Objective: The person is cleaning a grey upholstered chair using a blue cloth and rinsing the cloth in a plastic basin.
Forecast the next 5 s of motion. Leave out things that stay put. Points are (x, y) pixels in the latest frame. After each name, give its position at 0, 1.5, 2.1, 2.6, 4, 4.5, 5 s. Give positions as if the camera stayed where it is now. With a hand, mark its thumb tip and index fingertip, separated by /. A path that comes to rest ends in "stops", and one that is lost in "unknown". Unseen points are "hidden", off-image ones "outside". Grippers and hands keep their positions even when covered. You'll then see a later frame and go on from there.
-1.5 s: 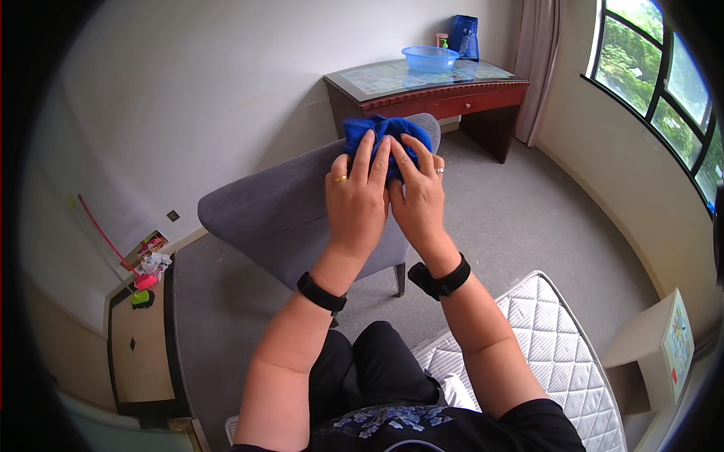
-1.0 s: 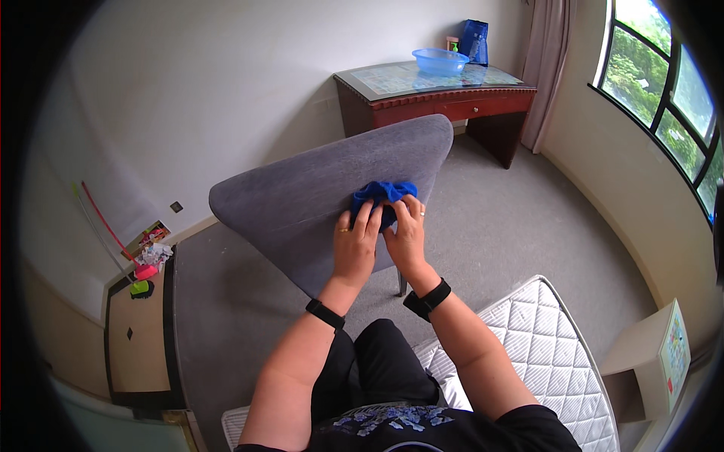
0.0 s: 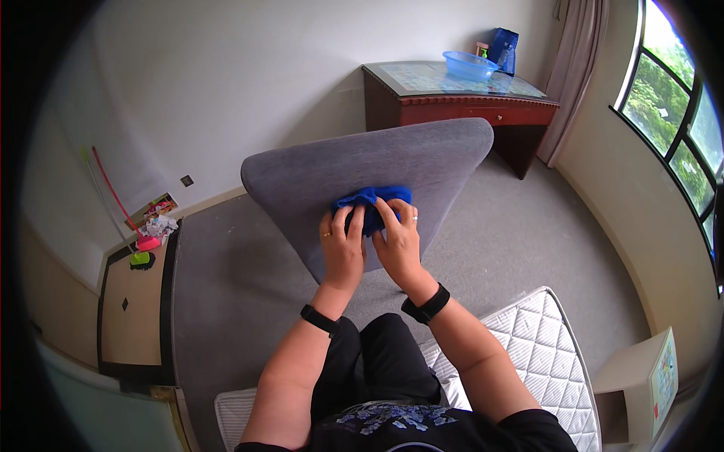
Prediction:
blue cloth: (371, 207) (313, 177) (279, 185) (291, 225) (321, 255) (308, 231) (326, 267)
left hand: (360, 229)/(367, 204) (304, 207)/(306, 182) (272, 217)/(266, 191) (287, 238)/(275, 215) (302, 246)/(312, 239) (296, 231)/(295, 215) (314, 259)/(323, 251)
right hand: (386, 231)/(380, 198) (324, 211)/(321, 180) (294, 223)/(294, 189) (303, 249)/(295, 228) (332, 276)/(319, 258) (333, 260)/(319, 243) (338, 286)/(326, 271)

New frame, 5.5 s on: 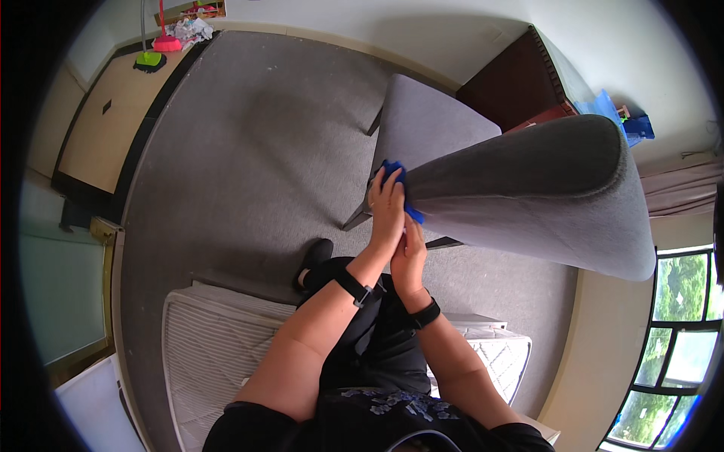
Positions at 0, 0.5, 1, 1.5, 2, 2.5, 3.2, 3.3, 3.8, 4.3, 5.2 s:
blue cloth: (405, 191) (373, 206) (355, 213) (413, 213) (544, 214) (468, 201) (554, 235) (548, 235) (515, 235) (546, 240) (541, 243)
left hand: (401, 186)/(402, 172) (366, 192)/(371, 182) (348, 203)/(346, 196) (397, 192)/(399, 192) (519, 247)/(546, 211) (450, 211)/(461, 195) (533, 249)/(560, 234) (529, 248)/(550, 234) (500, 252)/(517, 233) (524, 258)/(549, 244) (519, 258)/(540, 244)
right hand: (404, 233)/(406, 212) (375, 238)/(373, 216) (361, 238)/(358, 218) (419, 245)/(425, 216) (519, 257)/(555, 240) (465, 233)/(477, 212) (539, 252)/(571, 249) (535, 252)/(560, 246) (508, 249)/(529, 242) (535, 253)/(556, 247) (536, 252)/(550, 245)

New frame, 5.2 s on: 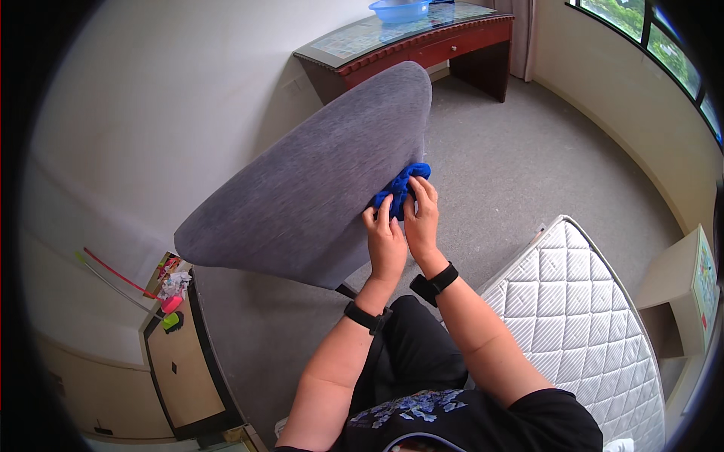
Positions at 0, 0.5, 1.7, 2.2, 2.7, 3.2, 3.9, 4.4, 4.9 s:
blue cloth: (400, 189) (413, 148) (414, 116) (408, 177) (411, 201) (406, 177) (413, 223) (413, 225) (405, 171)
left hand: (398, 220)/(394, 195) (413, 194)/(409, 164) (444, 174)/(427, 135) (429, 221)/(422, 188) (424, 240)/(417, 215) (423, 226)/(410, 202) (419, 255)/(418, 234) (412, 249)/(406, 230) (405, 210)/(392, 184)
right hand: (413, 195)/(414, 178) (427, 156)/(437, 132) (425, 90)/(399, 84) (414, 162)/(402, 164) (420, 193)/(413, 193) (418, 171)/(409, 161) (420, 218)/(415, 216) (422, 218)/(421, 217) (421, 186)/(422, 158)

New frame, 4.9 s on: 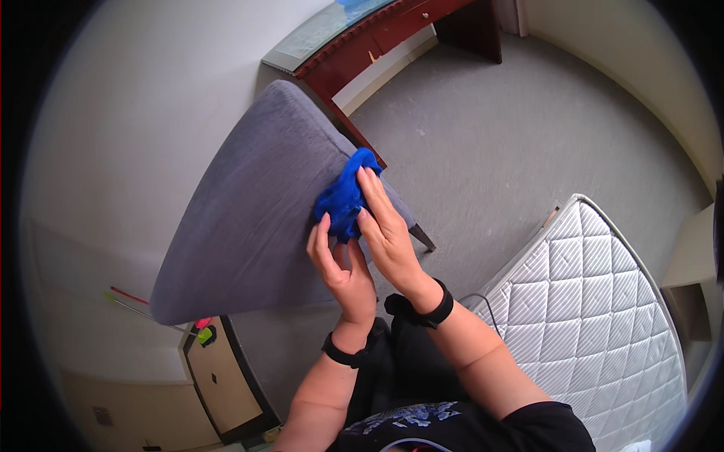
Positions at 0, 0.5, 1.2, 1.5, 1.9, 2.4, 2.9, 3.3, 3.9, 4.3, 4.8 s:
blue cloth: (345, 195) (371, 201) (379, 225) (348, 211) (372, 237) (335, 245) (354, 260) (340, 273) (334, 278) (300, 292) (322, 290)
left hand: (355, 239)/(330, 216) (379, 237)/(372, 216) (384, 251)/(368, 228) (356, 241)/(341, 216) (374, 259)/(364, 241) (337, 269)/(324, 252) (349, 279)/(345, 265) (335, 288)/(325, 272) (337, 290)/(324, 279) (304, 306)/(288, 297) (327, 294)/(313, 290)
right hand: (365, 211)/(365, 174) (386, 213)/(382, 189) (393, 230)/(397, 208) (372, 225)/(359, 197) (389, 245)/(380, 227) (355, 246)/(354, 223) (369, 267)/(357, 252) (353, 272)/(349, 255) (347, 280)/(339, 270) (325, 290)/(318, 276) (335, 295)/(324, 284)

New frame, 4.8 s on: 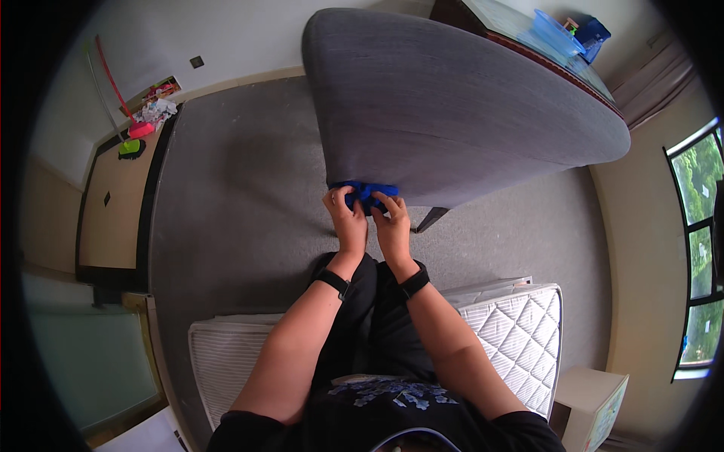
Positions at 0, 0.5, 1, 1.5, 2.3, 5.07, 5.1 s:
blue cloth: (365, 195) (343, 190) (348, 192) (353, 211) (370, 204) (464, 198) (465, 198)
left hand: (360, 202)/(354, 187) (347, 193)/(323, 178) (339, 189)/(333, 176) (344, 208)/(340, 196) (373, 206)/(363, 197) (459, 213)/(446, 200) (460, 214)/(448, 200)
right hand: (378, 210)/(379, 193) (364, 212)/(364, 191) (365, 217)/(357, 201) (356, 229)/(352, 213) (383, 222)/(382, 209) (464, 206)/(477, 200) (464, 206)/(477, 199)

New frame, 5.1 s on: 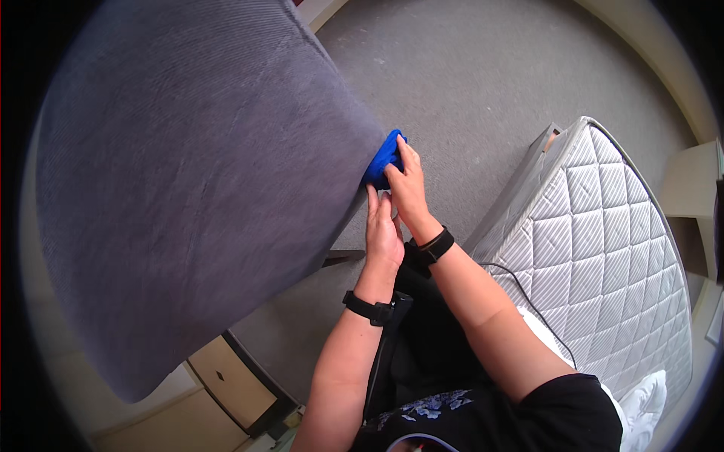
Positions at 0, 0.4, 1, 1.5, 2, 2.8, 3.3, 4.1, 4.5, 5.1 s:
blue cloth: (386, 160) (390, 172) (358, 217) (386, 176) (333, 251) (351, 240) (338, 259) (336, 249) (333, 252) (248, 258)
left hand: (389, 190)/(375, 179) (388, 198)/(378, 189) (361, 227)/(351, 220) (398, 196)/(382, 180) (333, 267)/(325, 255) (361, 248)/(351, 241) (347, 260)/(342, 258) (314, 258)/(318, 250) (317, 253)/(318, 246) (248, 262)/(246, 247)
right hand: (394, 167)/(404, 140) (396, 176)/(408, 152) (355, 215)/(349, 219) (396, 170)/(388, 164) (336, 238)/(326, 235) (362, 222)/(355, 216) (343, 247)/(343, 244) (330, 284)/(324, 278) (417, 262)/(410, 251) (259, 450)/(213, 414)

